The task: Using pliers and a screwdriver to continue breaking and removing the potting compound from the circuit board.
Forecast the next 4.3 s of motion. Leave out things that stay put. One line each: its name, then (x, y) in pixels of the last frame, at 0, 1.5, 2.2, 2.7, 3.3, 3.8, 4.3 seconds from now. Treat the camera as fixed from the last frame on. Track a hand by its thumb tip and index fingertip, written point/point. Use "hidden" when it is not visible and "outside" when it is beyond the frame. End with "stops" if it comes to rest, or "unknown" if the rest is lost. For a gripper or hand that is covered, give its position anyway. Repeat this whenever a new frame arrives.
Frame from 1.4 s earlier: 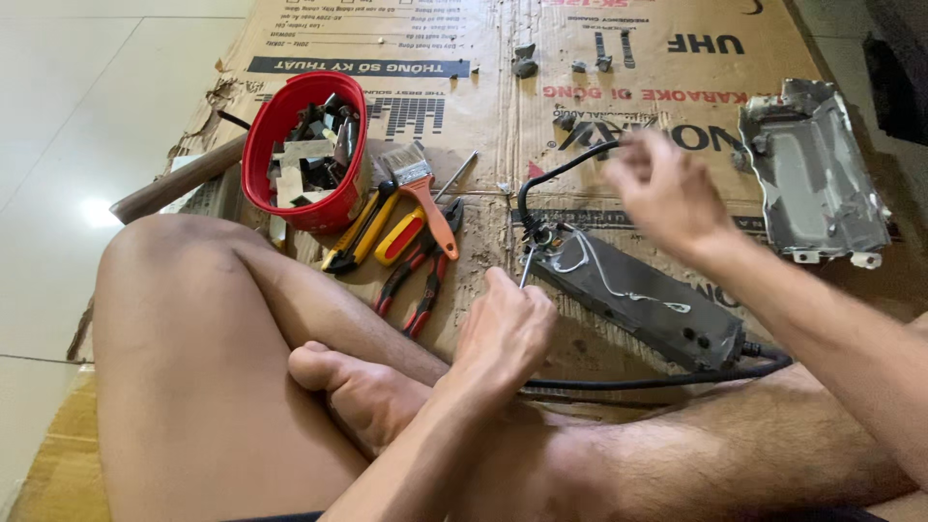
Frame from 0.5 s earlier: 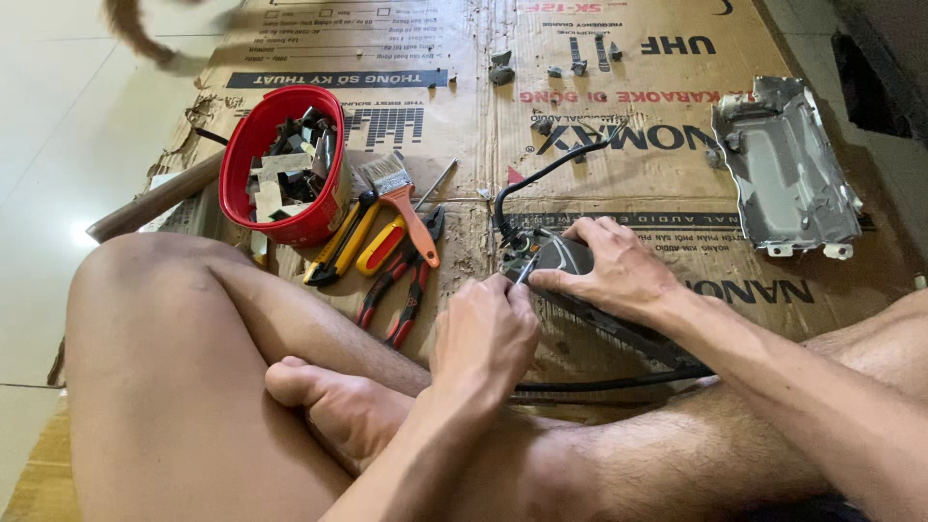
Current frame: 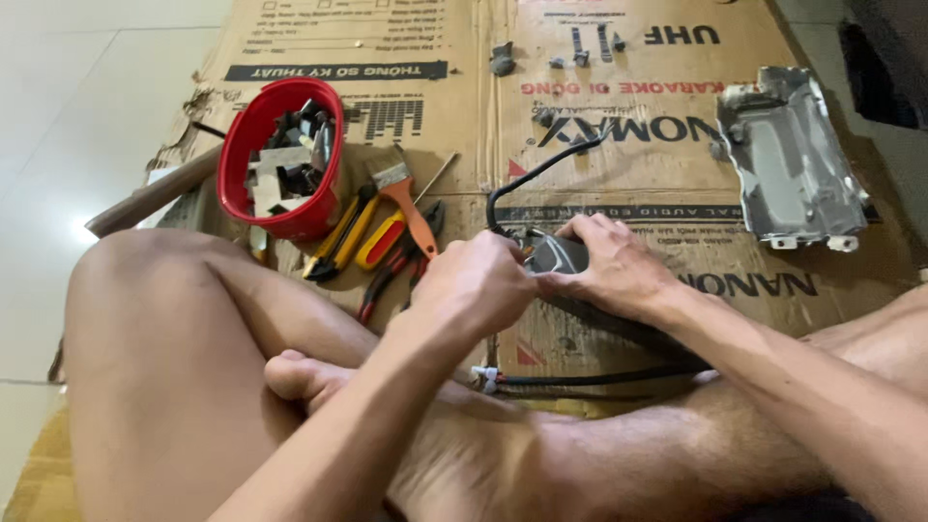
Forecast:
thin metal-shaft screwdriver: (528, 258) (538, 257) (545, 257) (551, 257) (544, 260) hidden hidden
left hand: (524, 273)/(537, 283) (547, 298)/(542, 275) (580, 219)/(558, 241) (546, 291)/(543, 279) (540, 298)/(541, 282) (524, 271)/(516, 285) (505, 260)/(513, 272)
right hand: (539, 286)/(559, 242) (549, 273)/(555, 242) (563, 253)/(567, 256) stops

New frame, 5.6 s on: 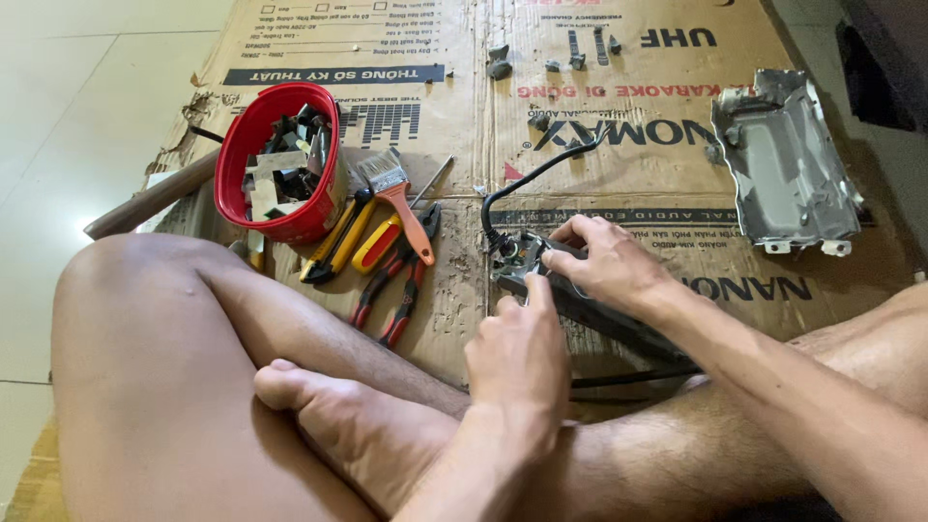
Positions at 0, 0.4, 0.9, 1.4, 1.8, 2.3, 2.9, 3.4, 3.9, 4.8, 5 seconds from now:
thin metal-shaft screwdriver: (541, 267) (525, 269) (520, 274) hidden hidden hidden hidden (528, 267) (530, 266) (530, 284) (527, 284)
gray potted circuit board with black cables: (600, 300) (597, 303) (602, 303) (601, 306) (604, 304) (607, 302) (621, 303) (596, 303) stops
left hand: (532, 324)/(526, 281) (529, 300)/(530, 274) (521, 288)/(528, 275) (511, 301)/(532, 302) (527, 255)/(518, 275) (527, 268)/(519, 280) (580, 273)/(553, 277) (524, 320)/(524, 282) (526, 310)/(530, 283) (516, 289)/(518, 277) (516, 289)/(519, 287)
right hand: (548, 258)/(552, 243) (542, 254)/(525, 247) (541, 267)/(535, 246) (550, 244)/(540, 234) (540, 256)/(539, 235) (539, 254)/(539, 236) (545, 245)/(539, 229) (536, 259)/(532, 234) (534, 247)/(525, 231) (522, 251)/(518, 242) (537, 225)/(534, 217)

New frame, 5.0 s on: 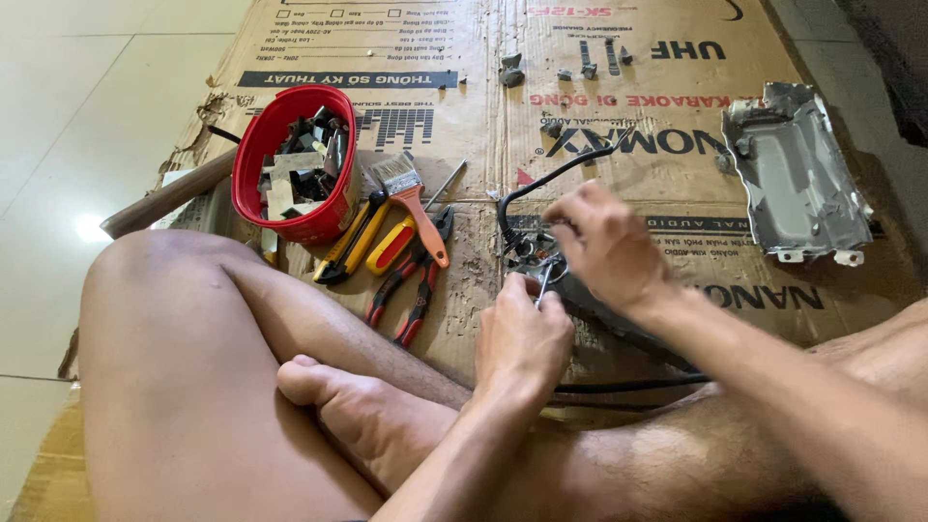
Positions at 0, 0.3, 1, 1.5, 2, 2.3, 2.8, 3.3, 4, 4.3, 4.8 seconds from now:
thin metal-shaft screwdriver: (542, 287) (537, 287) (528, 270) (539, 280) (549, 291) (550, 280) (552, 271) (538, 280) (546, 288) (543, 284) (541, 272)
small gray potting compound chunk: (554, 232) (593, 136) (529, 118) stops
left hand: (532, 292)/(534, 290) (547, 311)/(545, 305) (515, 275)/(526, 283) (570, 234)/(555, 270) (547, 303)/(554, 298) (544, 319)/(547, 298) (536, 277)/(549, 284) (533, 290)/(537, 291) (544, 302)/(541, 308) (541, 298)/(540, 307) (535, 284)/(537, 304)
right hand: (551, 230)/(547, 221) (575, 162)/(592, 132) (541, 298)/(567, 238) (558, 309)/(565, 249) (562, 296)/(574, 239) (562, 295)/(571, 239) (552, 297)/(572, 238) (564, 270)/(550, 247) (604, 155)/(616, 98) (575, 269)/(574, 244) (569, 261)/(575, 248)

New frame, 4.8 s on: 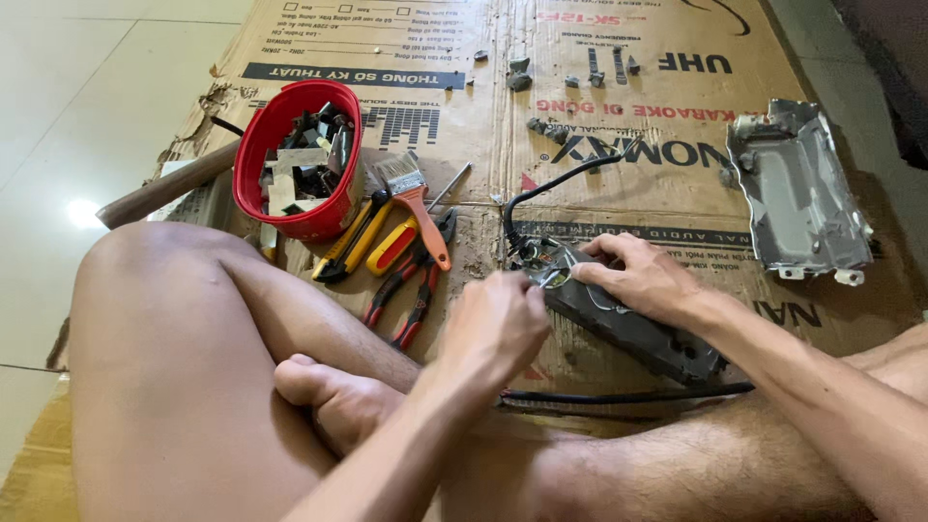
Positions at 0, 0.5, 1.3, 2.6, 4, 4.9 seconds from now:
left hand: (540, 295)/(540, 315) (557, 261)/(542, 281) (547, 317)/(541, 312) (546, 272)/(551, 277) (557, 271)/(548, 282) (586, 300)/(583, 312)
right hand: (572, 272)/(578, 259) (573, 269)/(575, 260) (550, 263)/(556, 257) (566, 295)/(584, 264) (567, 296)/(581, 267) (559, 272)/(574, 240)

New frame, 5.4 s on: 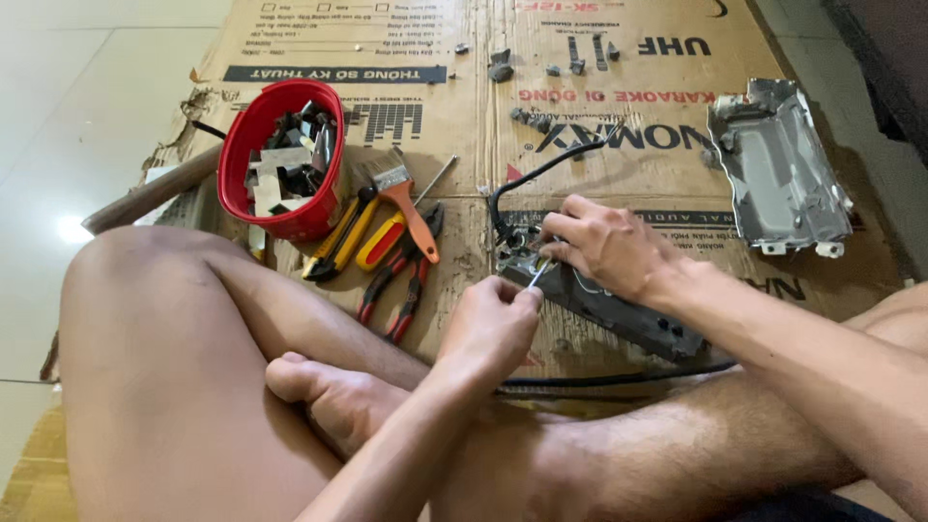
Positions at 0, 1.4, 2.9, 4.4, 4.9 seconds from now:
thin metal-shaft screwdriver: (536, 276) (528, 278) (532, 265) (547, 294) (546, 290)
left hand: (546, 299)/(541, 310) (532, 294)/(526, 299) (529, 283)/(536, 290) (536, 331)/(537, 324) (544, 304)/(552, 305)
right hand: (541, 254)/(548, 240) (550, 258)/(561, 242) (561, 295)/(590, 252) (560, 314)/(580, 248) (564, 313)/(581, 249)

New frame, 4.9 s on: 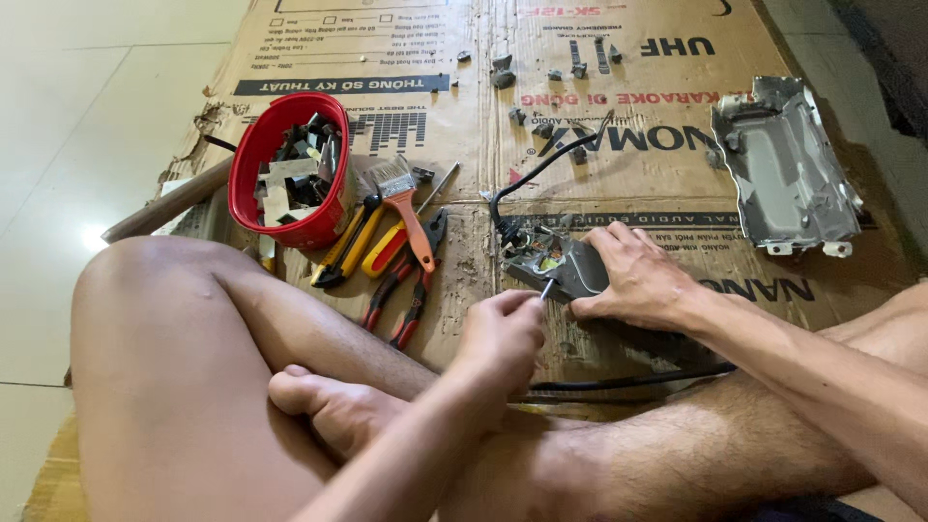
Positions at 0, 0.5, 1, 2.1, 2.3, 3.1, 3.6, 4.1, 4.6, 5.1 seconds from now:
thin metal-shaft screwdriver: (547, 290) (551, 270) hidden (544, 278) (545, 286) (548, 286) (551, 286) (557, 282) (562, 269) (567, 256)
small gray potting compound chunk: hidden hidden hidden hidden (562, 252) (675, 66) stops
left hand: (545, 305)/(553, 305) (528, 316)/(544, 283) (566, 290)/(555, 297) (535, 311)/(541, 288) (534, 317)/(545, 297) (521, 297)/(529, 306) (535, 300)/(544, 291) (539, 305)/(540, 307) (571, 290)/(566, 303) (577, 312)/(562, 287)
right hand: (567, 313)/(584, 249) (568, 308)/(582, 245) (564, 286)/(564, 254) (554, 268)/(554, 254) (568, 254)/(561, 252) (574, 316)/(593, 248) (575, 302)/(591, 246) (581, 303)/(592, 247) (573, 301)/(593, 246) (571, 299)/(588, 239)

